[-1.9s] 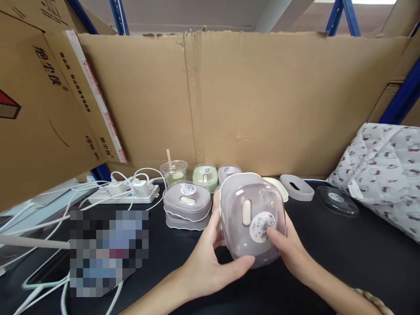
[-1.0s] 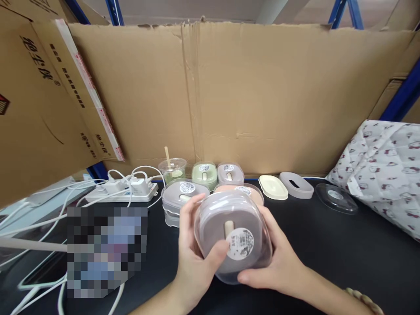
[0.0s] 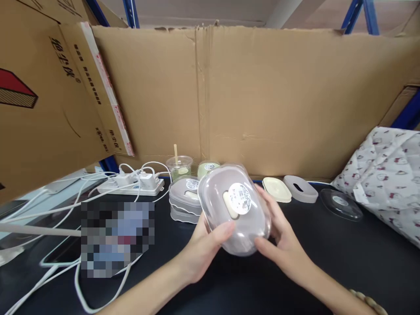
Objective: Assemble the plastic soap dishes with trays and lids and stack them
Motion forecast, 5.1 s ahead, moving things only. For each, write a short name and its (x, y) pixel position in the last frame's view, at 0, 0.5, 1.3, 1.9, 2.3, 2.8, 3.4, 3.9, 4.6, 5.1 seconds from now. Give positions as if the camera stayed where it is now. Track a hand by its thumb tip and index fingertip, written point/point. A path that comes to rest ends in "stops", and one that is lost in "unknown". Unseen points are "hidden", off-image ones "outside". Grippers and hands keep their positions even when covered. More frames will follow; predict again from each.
gray soap dish with clear lid: (234, 210) (244, 157) (250, 149) (236, 150) (225, 148) (225, 145) (224, 146) (217, 146) (232, 132) (243, 135)
left hand: (235, 224)/(233, 195) (233, 177)/(212, 139) (242, 125)/(233, 132) (232, 125)/(244, 135) (203, 126)/(225, 132) (199, 127)/(228, 131) (204, 124)/(232, 133) (200, 126)/(227, 133) (229, 118)/(225, 123) (245, 128)/(236, 122)
right hand: (251, 243)/(251, 189) (265, 167)/(261, 121) (243, 168)/(252, 119) (236, 140)/(237, 136) (228, 148)/(232, 135) (226, 151)/(233, 132) (225, 151)/(232, 133) (223, 153)/(233, 133) (228, 153)/(241, 138) (244, 145)/(249, 124)

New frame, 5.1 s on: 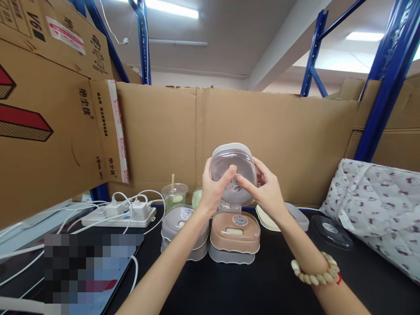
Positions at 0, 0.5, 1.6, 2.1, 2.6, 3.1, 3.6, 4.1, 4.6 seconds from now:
gray soap dish with clear lid: (233, 174) (230, 171) (238, 172) (239, 174) (242, 193) (245, 217) (241, 220) stops
gray slotted soap dish base: (299, 217) (299, 217) (299, 217) (299, 217) (299, 217) (299, 217) (293, 215) (258, 181) (234, 171)
left hand: (235, 165)/(228, 158) (233, 164)/(215, 152) (234, 162)/(235, 156) (231, 155)/(226, 154) (237, 181)/(224, 179) (240, 239)/(237, 191) (245, 176)/(241, 170) (249, 166)/(244, 166) (208, 155)/(210, 157)
right hand: (235, 178)/(238, 159) (231, 186)/(250, 147) (226, 195)/(256, 139) (246, 166)/(237, 171) (242, 214)/(237, 175) (253, 228)/(238, 186) (281, 215)/(292, 209) (250, 204)/(256, 143) (278, 216)/(281, 217)

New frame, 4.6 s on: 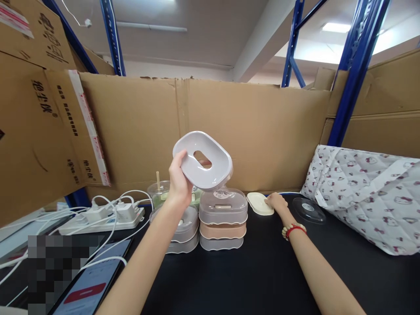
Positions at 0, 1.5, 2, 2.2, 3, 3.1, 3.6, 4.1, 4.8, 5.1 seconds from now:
gray slotted soap dish base: (203, 161) (222, 161) (210, 161) (209, 161) (211, 168) (215, 167) (222, 170) (224, 176) (218, 168) (217, 169)
cream soap tray: (261, 204) (222, 160) (209, 160) (207, 159) hidden hidden hidden hidden (218, 166) (217, 167)
clear lid with round sticker: (308, 209) (308, 209) (308, 209) (292, 201) (214, 162) (216, 164) (222, 171) (226, 177) (221, 167) (220, 166)
left hand: (188, 149)/(192, 151) (212, 151)/(217, 154) (205, 154)/(203, 156) (198, 153)/(199, 156) (216, 152)/(212, 152) (219, 155)/(212, 150) (224, 155)/(209, 138) (228, 164)/(212, 148) (192, 151)/(204, 147) (191, 153)/(201, 150)
right hand: (263, 202)/(266, 202) (228, 157)/(227, 144) (254, 158)/(255, 159) unknown

